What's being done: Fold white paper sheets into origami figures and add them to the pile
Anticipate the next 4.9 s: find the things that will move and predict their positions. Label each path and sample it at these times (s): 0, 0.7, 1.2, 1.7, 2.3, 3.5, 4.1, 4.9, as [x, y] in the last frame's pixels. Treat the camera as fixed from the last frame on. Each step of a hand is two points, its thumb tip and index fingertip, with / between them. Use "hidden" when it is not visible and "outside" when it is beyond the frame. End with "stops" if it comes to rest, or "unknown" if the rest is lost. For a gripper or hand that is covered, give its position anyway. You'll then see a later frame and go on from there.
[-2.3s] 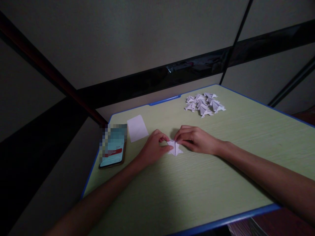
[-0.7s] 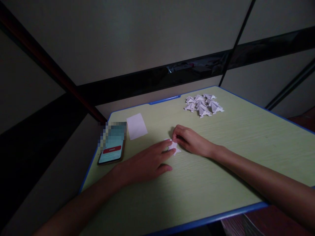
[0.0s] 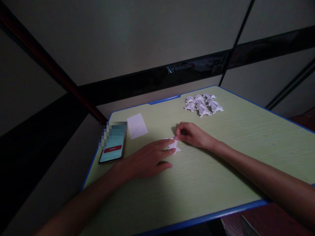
white origami figure: [174, 146] [174, 146] [173, 145] [174, 145] [173, 146] [172, 138] [175, 139] [174, 136]
left hand: [171, 167]/[178, 152] [171, 171]/[177, 153] [171, 171]/[178, 154] [171, 170]/[178, 153] [171, 169]/[176, 155] [162, 145]/[168, 139] [164, 144]/[168, 147] [165, 147]/[173, 142]
right hand: [175, 138]/[178, 138] [175, 143]/[181, 144] [173, 144]/[181, 143] [177, 139]/[185, 138] [174, 148]/[184, 146] [188, 131]/[180, 129] [181, 137]/[179, 137] [182, 141]/[182, 139]

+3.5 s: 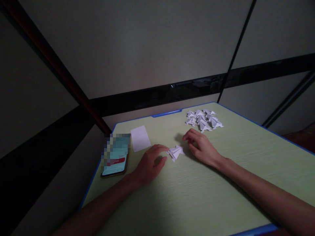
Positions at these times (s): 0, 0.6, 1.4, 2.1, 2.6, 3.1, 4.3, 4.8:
white origami figure: [176, 153] [178, 154] [177, 151] [181, 143] [198, 123] stops
white paper sheet: [140, 138] [140, 138] [140, 138] [140, 138] [140, 138] [140, 138] [141, 136] [155, 139]
left hand: [165, 159]/[171, 153] [167, 159]/[171, 161] [168, 161]/[176, 157] [167, 161]/[174, 159] [167, 160]/[173, 159] [167, 161]/[173, 158] [140, 146]/[146, 140] [162, 159]/[159, 146]
right hand: [191, 146]/[182, 143] [184, 152]/[181, 152] [184, 156]/[185, 154] [190, 144]/[191, 146] [205, 127]/[204, 129] [202, 126]/[200, 128] [193, 148]/[192, 151] [192, 148]/[190, 150]

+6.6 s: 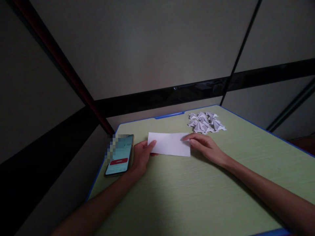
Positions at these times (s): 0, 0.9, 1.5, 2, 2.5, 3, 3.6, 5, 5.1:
white paper sheet: [170, 144] [180, 172] [180, 164] [182, 164] [180, 161] [180, 161] [180, 160] [177, 158] [178, 158]
left hand: [158, 141]/[157, 148] [175, 166]/[178, 168] [168, 148]/[173, 156] [176, 158]/[180, 159] [174, 155]/[176, 159] [174, 155]/[176, 158] [173, 154]/[173, 161] [170, 152]/[173, 156] [170, 152]/[173, 156]
right hand: [190, 141]/[184, 141] [179, 164]/[180, 165] [180, 154]/[185, 157] [180, 154]/[185, 157] [182, 150]/[187, 154] [182, 149]/[186, 153] [183, 147]/[186, 153] [181, 151]/[185, 151] [181, 151]/[186, 151]

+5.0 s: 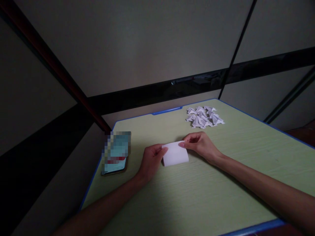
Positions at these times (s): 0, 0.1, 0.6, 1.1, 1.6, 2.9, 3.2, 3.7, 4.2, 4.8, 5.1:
white paper sheet: [175, 154] [175, 154] [175, 153] [175, 154] [175, 153] [178, 154] [183, 162] [177, 159] [171, 148] stops
left hand: [168, 148]/[171, 152] [168, 148]/[171, 152] [168, 147]/[170, 153] [168, 146]/[167, 155] [168, 147]/[167, 156] [170, 150]/[169, 159] [176, 158]/[171, 168] [172, 151]/[168, 163] [165, 145]/[162, 156] [163, 142]/[163, 152] [165, 142]/[164, 152]
right hand: [179, 146]/[183, 146] [179, 146]/[184, 146] [179, 147]/[184, 147] [180, 146]/[184, 148] [179, 145]/[184, 147] [180, 144]/[189, 137] [179, 149]/[186, 137] [177, 156]/[179, 141] [178, 148]/[184, 139] [176, 148]/[173, 147] [176, 147]/[173, 139]

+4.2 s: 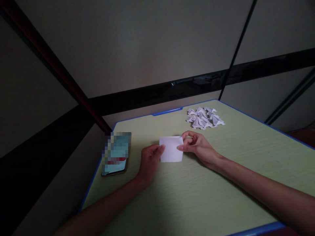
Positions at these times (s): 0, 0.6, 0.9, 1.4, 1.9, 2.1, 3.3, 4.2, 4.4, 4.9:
white paper sheet: [171, 149] [170, 147] [171, 147] [171, 146] [180, 166] [181, 173] [185, 173] [174, 143] [175, 147] [171, 141]
left hand: [165, 146]/[162, 157] [163, 143]/[163, 153] [165, 143]/[164, 153] [165, 145]/[165, 153] [175, 154]/[175, 159] [175, 156]/[173, 164] [175, 158]/[174, 164] [166, 147]/[168, 149] [166, 150]/[169, 148] [166, 149]/[168, 151]
right hand: [178, 149]/[184, 140] [176, 149]/[174, 148] [176, 148]/[173, 140] [178, 148]/[177, 125] [176, 151]/[178, 153] [176, 160]/[179, 161] [176, 154]/[187, 158] [180, 144]/[178, 141] [181, 149]/[177, 144] [179, 149]/[177, 145]

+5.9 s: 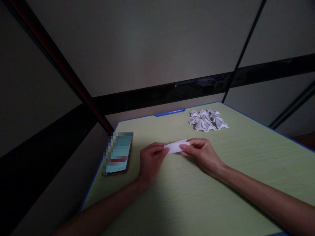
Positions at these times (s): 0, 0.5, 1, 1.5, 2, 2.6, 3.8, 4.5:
white paper sheet: [176, 147] [176, 148] [176, 148] [175, 149] [181, 153] [181, 162] [180, 159] [179, 158]
left hand: [168, 149]/[169, 151] [170, 150]/[169, 153] [169, 149]/[169, 154] [169, 150]/[167, 154] [177, 160]/[175, 151] [181, 160]/[180, 173] [179, 158]/[176, 171] [180, 159]/[182, 169]
right hand: [180, 148]/[182, 147] [179, 150]/[184, 153] [180, 149]/[186, 153] [180, 149]/[190, 152] [183, 147]/[197, 139] [180, 155]/[190, 141] [181, 148]/[188, 153] [176, 152]/[184, 162]

